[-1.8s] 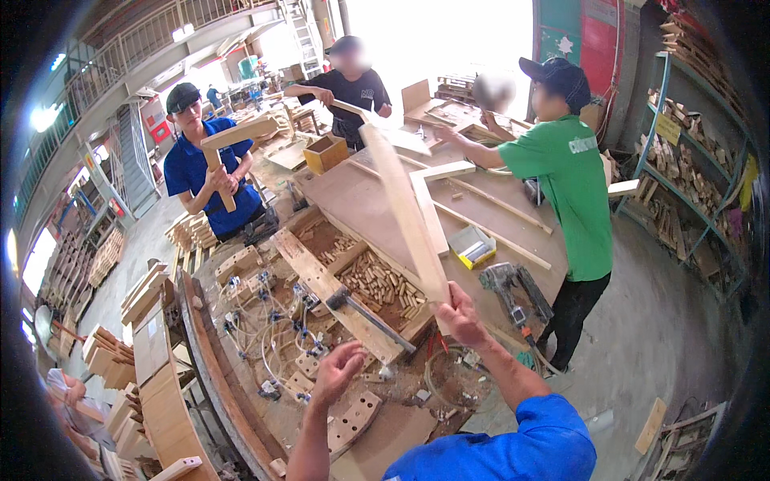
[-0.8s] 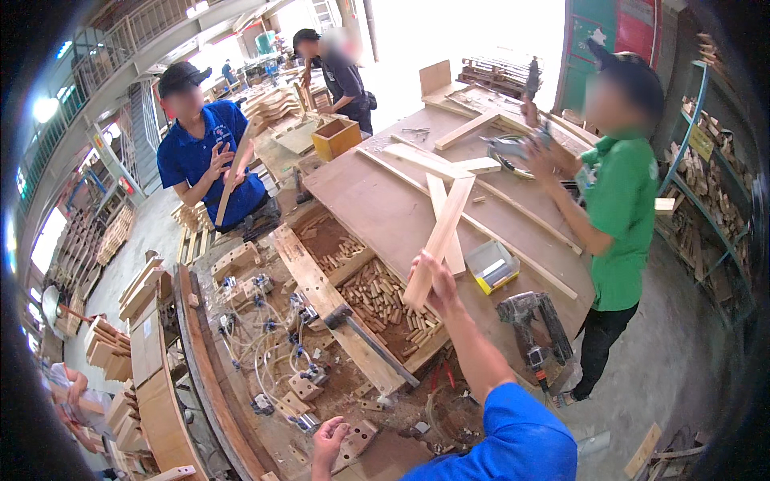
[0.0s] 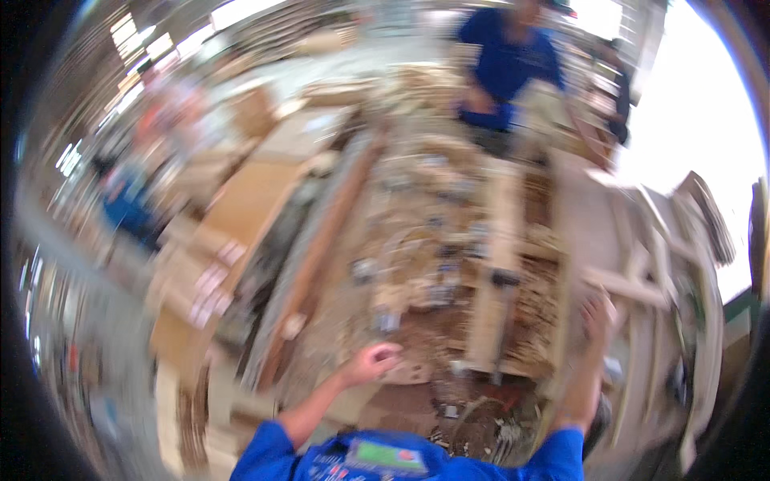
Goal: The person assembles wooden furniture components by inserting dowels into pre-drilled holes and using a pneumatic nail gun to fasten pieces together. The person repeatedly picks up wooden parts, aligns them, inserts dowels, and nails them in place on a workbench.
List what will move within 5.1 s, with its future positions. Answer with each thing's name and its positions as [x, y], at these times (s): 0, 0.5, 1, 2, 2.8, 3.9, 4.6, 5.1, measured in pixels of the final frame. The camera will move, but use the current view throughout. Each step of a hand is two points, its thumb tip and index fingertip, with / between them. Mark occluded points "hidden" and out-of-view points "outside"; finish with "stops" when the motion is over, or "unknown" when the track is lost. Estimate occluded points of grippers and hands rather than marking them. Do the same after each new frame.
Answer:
long mitered wooden piece: hidden [156, 297] [171, 305] [346, 408] [339, 409] stops
short mitered wooden piece: hidden [151, 303] [168, 313] [368, 416] [349, 419] [361, 415] [352, 416] [377, 409]
small wooden dowel: hidden hidden hidden [517, 340] [403, 402] [398, 405] stops
small wooden dowel: hidden hidden hidden hidden hidden [518, 343] [411, 402] [403, 406]
left hand: [381, 364]/[383, 353] [198, 324]/[197, 310] [172, 303]/[179, 291] [371, 424]/[369, 402] [371, 422]/[374, 401] stops
right hand: [580, 293]/[574, 288] [532, 354]/[530, 350] [504, 375]/[500, 370] [519, 344]/[518, 340] [404, 405]/[408, 404] [510, 347]/[511, 343] [416, 401]/[415, 398] [408, 404]/[409, 400]

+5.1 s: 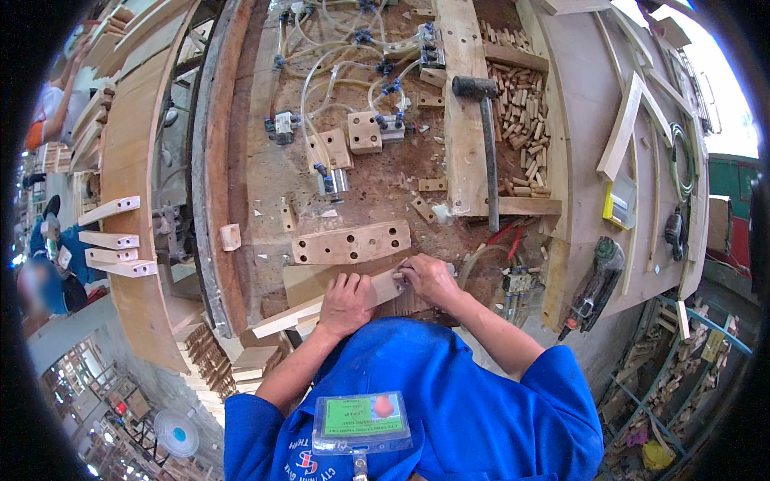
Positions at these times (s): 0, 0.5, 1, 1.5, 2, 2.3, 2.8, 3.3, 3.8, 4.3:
long mitered wooden piece: [327, 305] [360, 284] [299, 306] [272, 331] [269, 352] [287, 358] [302, 314] [320, 231] [352, 215] [356, 220]
short mitered wooden piece: [370, 294] [399, 275] [392, 288] [371, 319] [364, 355] [364, 361] [449, 331] [431, 155] [432, 138] [430, 136]
left hand: [372, 303]/[367, 279] [385, 306]/[375, 265] [334, 301]/[312, 253] [301, 340]/[265, 279] [291, 368]/[255, 312] [296, 372]/[266, 324] [291, 375]/[298, 305] [350, 250]/[341, 210] [308, 239]/[306, 202] [277, 247]/[292, 220]
right hand: [405, 271]/[405, 264] [375, 302]/[382, 264] [365, 306]/[389, 259] [355, 341]/[379, 303] [362, 376]/[383, 350] [363, 384]/[384, 360] [410, 315]/[472, 305] [460, 260]/[482, 225] [451, 227]/[469, 204] [445, 183]/[471, 158]

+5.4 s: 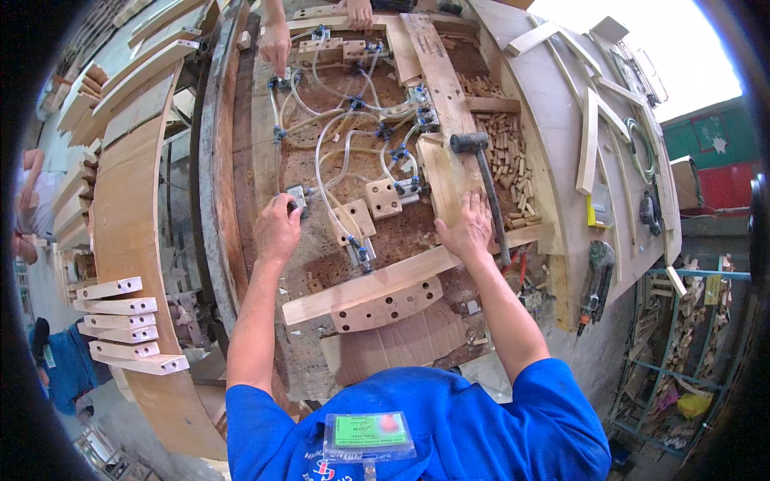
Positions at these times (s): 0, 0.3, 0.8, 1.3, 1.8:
left hand: [298, 208]/[291, 200] [307, 224]/[299, 212] [399, 316]/[394, 312] stops
right hand: [441, 220]/[470, 190] [512, 266]/[524, 254] [555, 290]/[559, 291] stops

